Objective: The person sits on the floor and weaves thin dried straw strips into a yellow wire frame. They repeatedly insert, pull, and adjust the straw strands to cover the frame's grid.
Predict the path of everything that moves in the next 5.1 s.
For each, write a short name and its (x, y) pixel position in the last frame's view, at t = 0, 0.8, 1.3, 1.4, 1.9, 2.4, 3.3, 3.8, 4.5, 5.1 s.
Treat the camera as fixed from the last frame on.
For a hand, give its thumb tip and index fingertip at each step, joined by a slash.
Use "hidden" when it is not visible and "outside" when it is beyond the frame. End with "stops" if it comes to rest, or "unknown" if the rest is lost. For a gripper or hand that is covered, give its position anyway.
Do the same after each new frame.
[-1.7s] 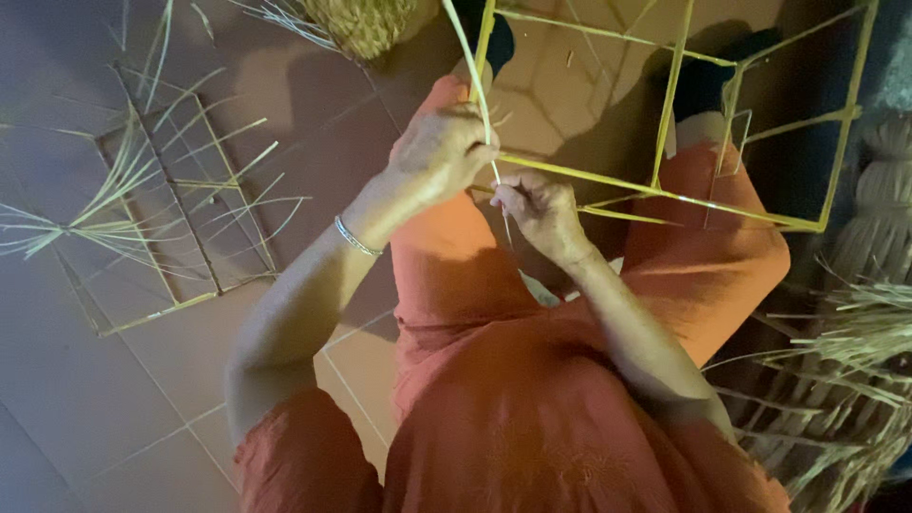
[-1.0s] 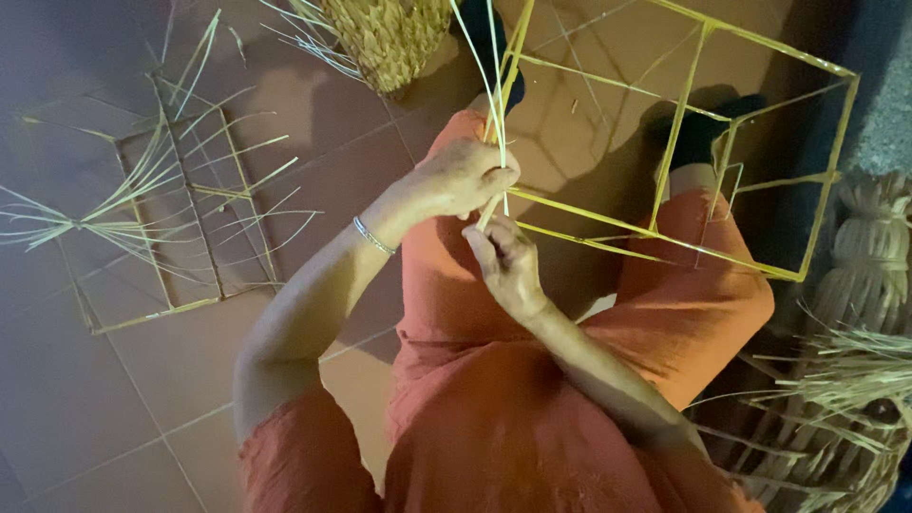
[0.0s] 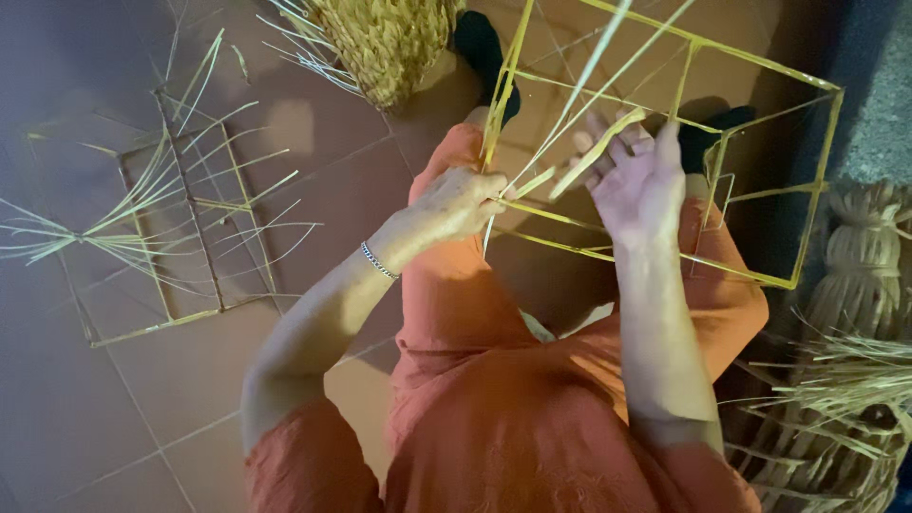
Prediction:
yellow wire frame: (667, 143) (668, 142) (667, 142) (666, 143) (666, 143) (666, 165) (648, 171) (658, 168) (666, 155) (666, 155)
flat tan straw strip: (591, 154) (567, 256) (562, 216) (647, 146) (520, 244) (536, 296) (542, 258) stops
pair of thin pale straw strands: (570, 114) (519, 90) (577, 116) (591, 119) (506, 81) (494, 96) (489, 96) (516, 99) (517, 106) (517, 106)
thin wispy straw strand: hidden hidden hidden hidden hidden hidden (845, 352) (755, 347) (629, 353) (588, 357)
long pale straw strand: hidden hidden hidden hidden hidden hidden hidden hidden (879, 383) (804, 375)
left hand: (501, 211)/(507, 198) (491, 215)/(511, 176) (504, 214)/(510, 206) (502, 214)/(509, 210) (485, 205)/(499, 171) (492, 228)/(511, 226) (491, 232)/(509, 231) (524, 265)/(550, 252) (546, 350)/(553, 333) (539, 335)/(551, 329)
right hand: (672, 140)/(626, 139) (594, 230)/(571, 251) (685, 161)/(639, 156) (697, 178)/(631, 171) (520, 273)/(522, 265) (551, 339)/(560, 332) (777, 329)/(768, 338) (578, 372)/(591, 367) (849, 369)/(858, 365) (758, 374)/(747, 363)

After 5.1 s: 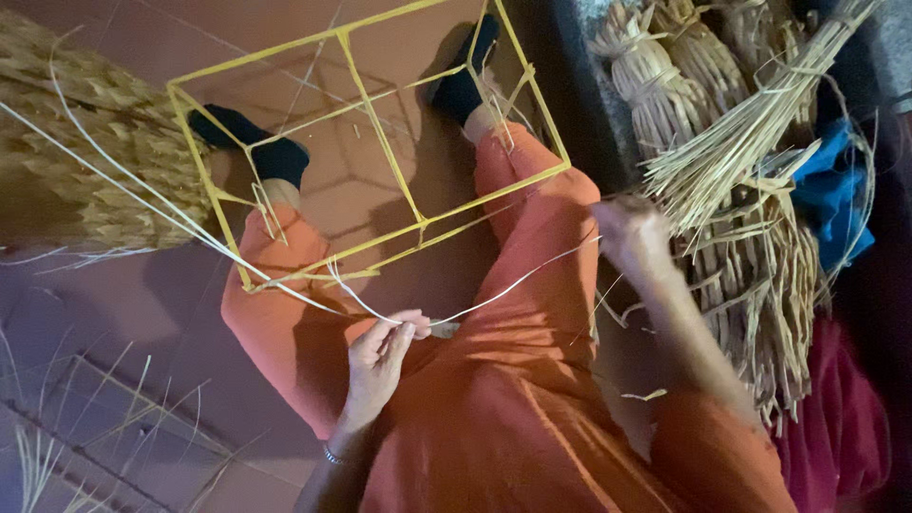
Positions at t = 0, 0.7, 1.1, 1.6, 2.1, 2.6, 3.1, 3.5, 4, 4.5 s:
yellow wire frame: (379, 128) (379, 128) (379, 128) (379, 128) (379, 128) (379, 128) (377, 113) (389, 110) (389, 122) (393, 113)
flat tan straw strip: (349, 275) (349, 275) (349, 275) (349, 275) (349, 275) (349, 275) (362, 246) (373, 226) (352, 188) (316, 153)
thin wispy straw strand: (463, 312) (484, 305) (102, 490) (191, 403) stops
long pale straw strand: (641, 192) (426, 208) (351, 180) (146, 293) (165, 273) outside (218, 155) (239, 165) (252, 199) (244, 191)
left hand: (408, 327)/(417, 314) (332, 321)/(326, 300) outside (249, 422)/(263, 396) (223, 307)/(241, 295) (84, 366)/(47, 361) (274, 208)/(261, 191) (296, 223)/(291, 218) (301, 238)/(288, 235) (313, 247)/(309, 230)
right hand: (613, 217)/(599, 215) (429, 420)/(402, 419) (401, 397)/(381, 403) (339, 388)/(311, 395) (366, 357)/(341, 360) (358, 267)/(343, 235) (400, 244)/(402, 255) (389, 209)/(385, 232) (363, 147)/(364, 185) (313, 109)/(290, 144)

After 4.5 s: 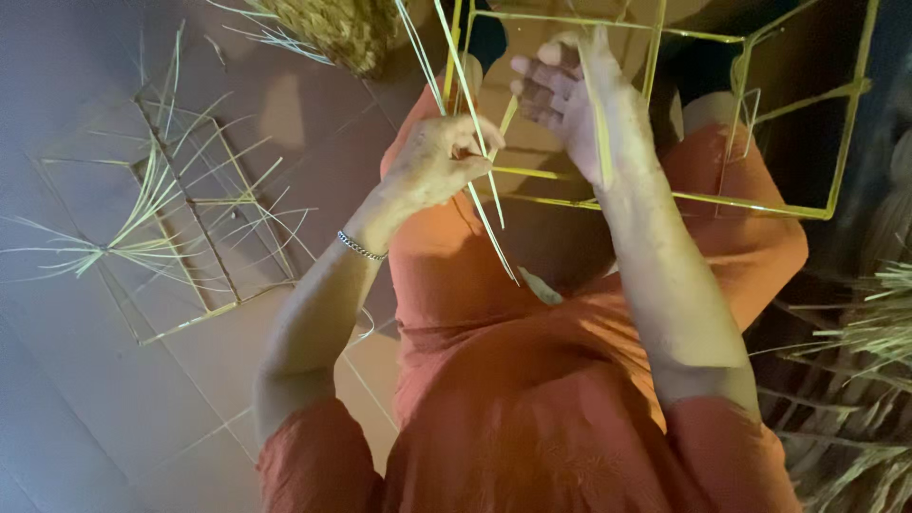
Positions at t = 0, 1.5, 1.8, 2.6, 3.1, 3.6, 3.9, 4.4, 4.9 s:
flat tan straw strip: (591, 78) (484, 187) (484, 187) (581, 188) (525, 174) (582, 219) (596, 168) (508, 181) (521, 202)
long pale straw strand: (459, 71) (441, 28) (478, 33) (442, 52) (538, 109) (296, 109) (353, 229) (510, 21) (374, 70)
left hand: (487, 166)/(492, 146) (491, 150)/(490, 147) (486, 156)/(497, 149) (495, 167)/(494, 143) (488, 170)/(494, 176) (496, 165)/(504, 154) (501, 168)/(506, 154) (502, 164)/(504, 173) (477, 181)/(469, 171)
right hand: (608, 22)/(549, 48) (469, 202)/(469, 195) (486, 213)/(481, 212) (601, 112)/(569, 123) (537, 191)/(532, 183) (586, 168)/(562, 185) (630, 99)/(578, 113) (519, 208)/(521, 187) (533, 231)/(536, 227)

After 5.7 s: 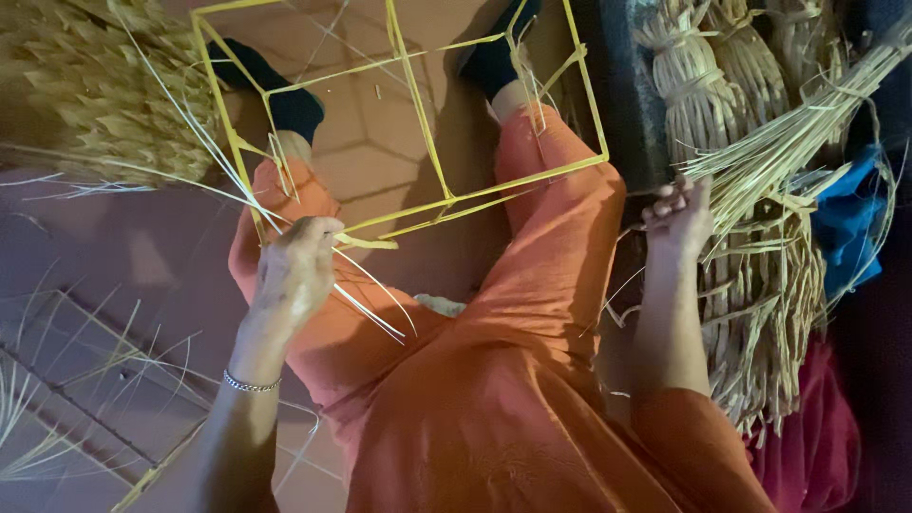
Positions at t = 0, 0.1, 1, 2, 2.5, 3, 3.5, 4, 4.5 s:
long pale straw strand: (157, 171) (150, 163) (151, 169) (154, 171) (154, 172) (153, 171) (155, 177) (126, 181) (126, 181)
long pale straw strand: hidden hidden hidden hidden hidden (703, 179) (602, 216) (562, 215) (19, 299)
left hand: (332, 236)/(333, 224) (332, 237)/(333, 225) (329, 236)/(331, 227) (330, 238)/(330, 228) (327, 237)/(330, 227) (326, 238)/(330, 227) (331, 235)/(332, 222) (448, 290)/(457, 275) (165, 267)/(163, 262)
right hand: (713, 180)/(683, 182) (717, 169)/(693, 173) (716, 180)/(701, 181) (684, 196)/(672, 195) (688, 198)/(677, 194) (666, 212)/(661, 214) (489, 292)/(483, 304) (381, 386)/(384, 386) (406, 235)/(396, 220)

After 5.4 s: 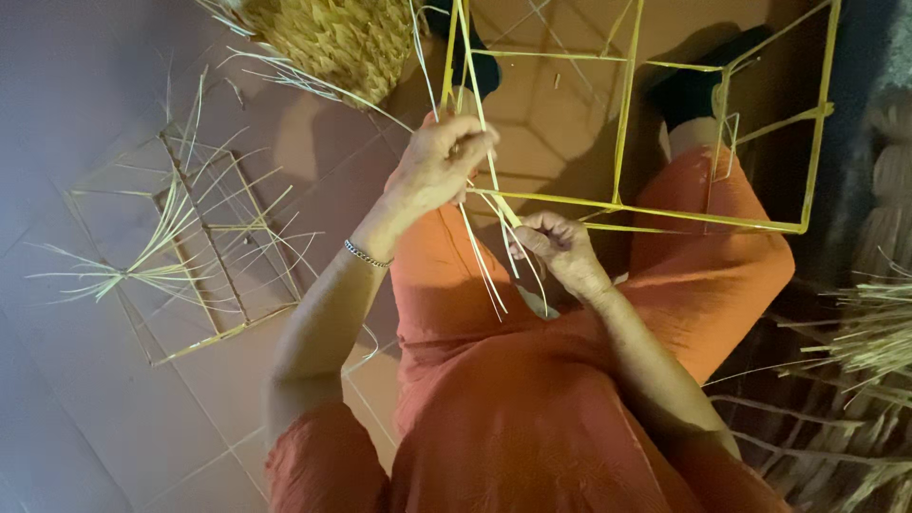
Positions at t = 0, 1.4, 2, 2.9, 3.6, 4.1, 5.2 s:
flat tan straw strip: (509, 215) (534, 130) (508, 210) (502, 214) (541, 185) (544, 191) (549, 173)
long pale straw strand: (473, 78) (479, 128) (454, 117) (454, 114) (539, 93) (500, 89) (537, 98)
left hand: (489, 145)/(490, 149) (497, 190)/(498, 180) (498, 191)/(500, 183) (491, 199)/(506, 174) (507, 206)/(506, 182) (506, 189)/(508, 186) (519, 206)/(519, 175)
right hand: (521, 233)/(516, 236) (563, 193)/(541, 211) (509, 223)/(506, 219) (499, 235)/(502, 231) (563, 167)/(580, 173) (566, 180)/(590, 188) (560, 158)/(586, 157)

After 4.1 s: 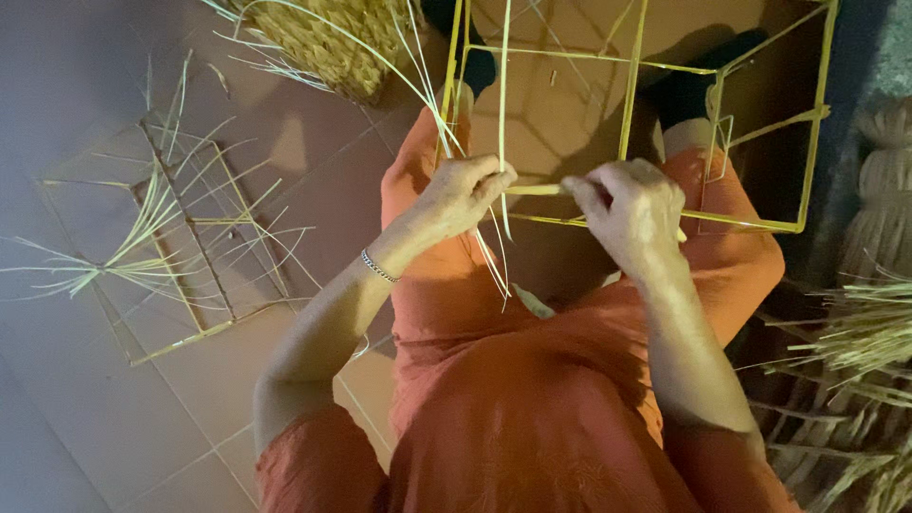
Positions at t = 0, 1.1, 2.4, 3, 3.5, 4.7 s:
flat tan straw strip: (544, 190) (548, 171) (570, 154) (532, 226) (542, 258) (526, 258)
long pale straw strand: (503, 86) (540, 95) (573, 89) (464, 104) (465, 114) (423, 126)
left hand: (507, 187)/(509, 183) (519, 204)/(520, 173) (518, 203)/(527, 178) (501, 198)/(500, 160) (526, 226)/(528, 224) (515, 226)/(514, 220)
right hand: (568, 180)/(592, 188) (561, 157)/(587, 157) (559, 160)/(568, 150) (531, 247)/(537, 244) (542, 276)/(546, 272) (540, 222)/(536, 213)

